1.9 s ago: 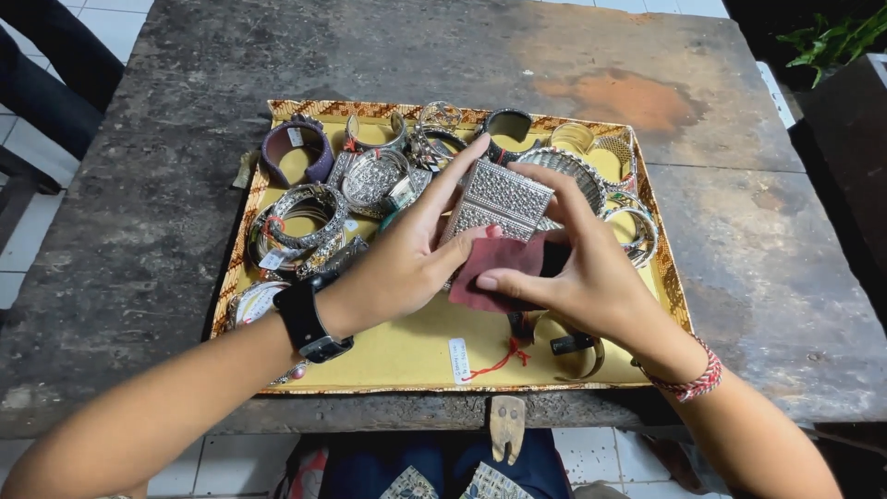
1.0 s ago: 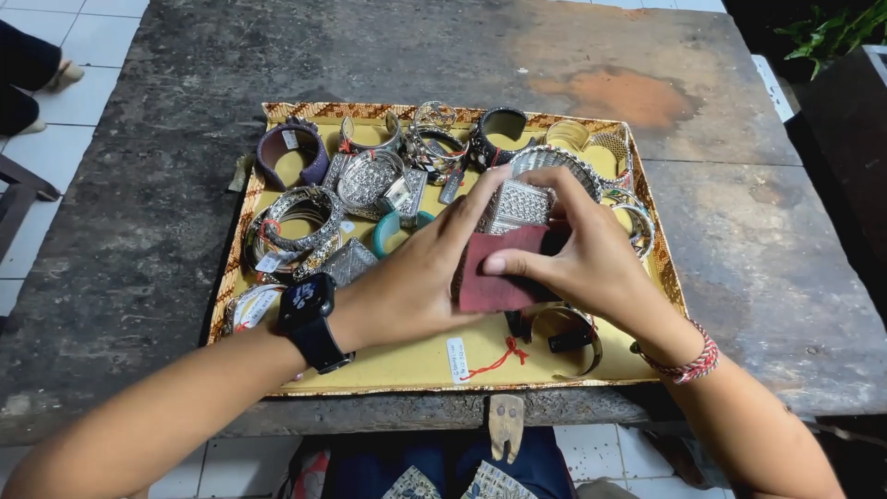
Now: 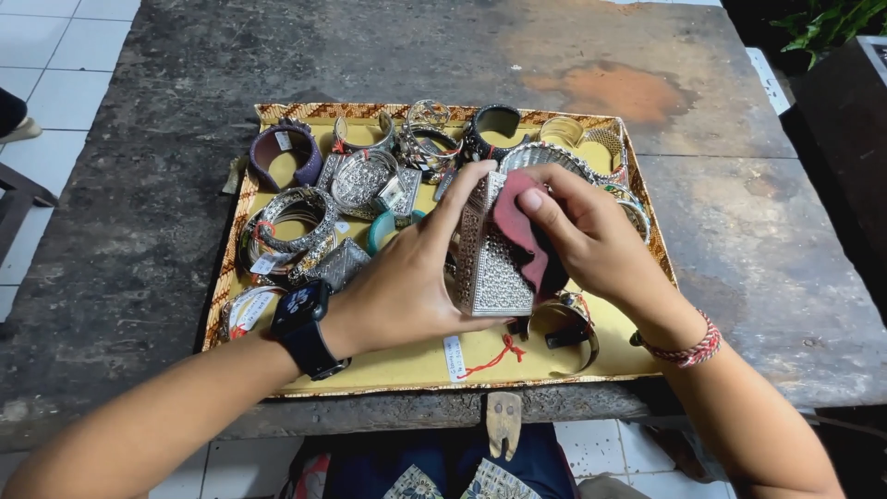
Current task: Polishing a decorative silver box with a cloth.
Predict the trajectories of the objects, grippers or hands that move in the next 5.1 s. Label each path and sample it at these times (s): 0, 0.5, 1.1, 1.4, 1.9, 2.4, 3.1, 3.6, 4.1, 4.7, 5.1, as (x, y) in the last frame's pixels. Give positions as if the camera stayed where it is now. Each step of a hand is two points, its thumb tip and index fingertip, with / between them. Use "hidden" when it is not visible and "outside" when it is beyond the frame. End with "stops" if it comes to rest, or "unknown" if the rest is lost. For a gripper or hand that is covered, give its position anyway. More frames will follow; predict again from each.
ornate silver box: (496, 249) (503, 260) (502, 257) (501, 225) (503, 254) (500, 278) (488, 232) (481, 224) (470, 209) (486, 230) (485, 209)
maroon polishing cloth: (524, 229) (531, 232) (527, 240) (510, 255) (502, 267) (529, 258) (555, 185) (500, 182) (490, 213) (506, 191) (525, 174)
left hand: (511, 324)/(486, 159) (513, 341)/(488, 181) (515, 334)/(481, 176) (511, 316)/(459, 151) (511, 327)/(491, 162) (489, 330)/(506, 193) (507, 308)/(468, 165) (510, 302)/(456, 156) (504, 288)/(437, 143) (510, 317)/(476, 157) (514, 293)/(458, 150)
right hand: (525, 196)/(507, 195) (556, 176)/(556, 232) (561, 183)/(566, 226) (523, 234)/(517, 151) (517, 247)/(510, 181) (532, 201)/(537, 197) (575, 180)/(578, 156) (518, 236)/(496, 221) (516, 281)/(487, 254) (531, 267)/(503, 236) (541, 242)/(513, 208)

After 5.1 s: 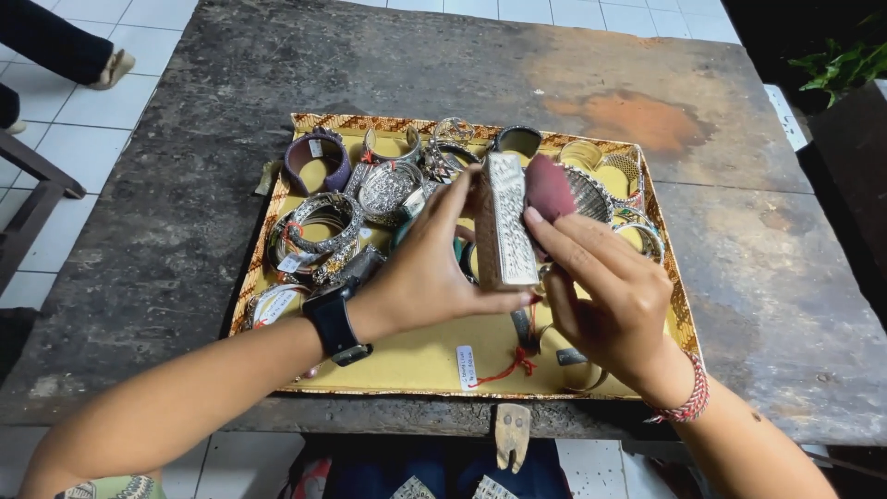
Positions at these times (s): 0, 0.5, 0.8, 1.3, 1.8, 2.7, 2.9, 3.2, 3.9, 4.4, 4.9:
ornate silver box: (506, 222) (490, 216) (504, 240) (515, 250) (518, 252) (532, 265) (535, 258) (535, 252) (533, 250) (524, 239) (520, 235)
maroon polishing cloth: (547, 190) (514, 195) hidden hidden hidden (521, 171) (510, 157) (555, 167) (551, 174) (553, 166) (563, 155)
left hand: (529, 304)/(483, 165) (527, 290)/(462, 163) (520, 288)/(492, 168) (485, 295)/(517, 190) (488, 298)/(516, 189) (519, 322)/(525, 192) (536, 325)/(523, 187) (541, 339)/(526, 195) (535, 302)/(528, 207) (526, 291)/(528, 186) (518, 285)/(520, 179)
right hand: (559, 256)/(534, 221) (527, 282)/(518, 215) (514, 267)/(484, 242) (533, 259)/(516, 260) (535, 249)/(541, 188) (573, 214)/(546, 193) (568, 226)/(537, 178) (538, 240)/(543, 181) (582, 213)/(540, 183) (563, 235)/(552, 165) (551, 231)/(549, 178)

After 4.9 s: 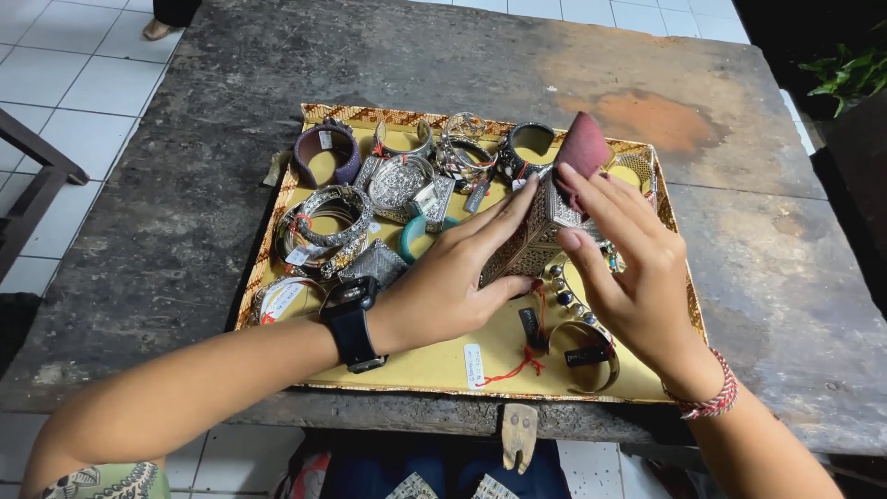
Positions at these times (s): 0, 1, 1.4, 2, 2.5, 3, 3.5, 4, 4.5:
ornate silver box: (534, 233) (522, 234) (523, 237) (535, 223) (523, 236) (510, 210) (506, 233) (505, 242) (501, 254)
maroon polishing cloth: (582, 152) (569, 162) (576, 173) (575, 197) (556, 160) (549, 202) (587, 212) (547, 193) (552, 210)
left hand: (529, 284)/(536, 176) (523, 282)/(529, 176) (532, 291)/(525, 183) (536, 281)/(521, 163) (522, 261)/(541, 223) (514, 213)/(537, 188) (531, 251)/(514, 212) (526, 258)/(515, 226) (508, 262)/(521, 234)
right hand: (567, 230)/(567, 176) (550, 237)/(559, 185) (552, 231)/(556, 192) (547, 242)/(573, 173) (504, 315)/(540, 187) (513, 297)/(559, 178) (591, 206)/(583, 198) (580, 226)/(567, 189) (563, 246)/(606, 168)

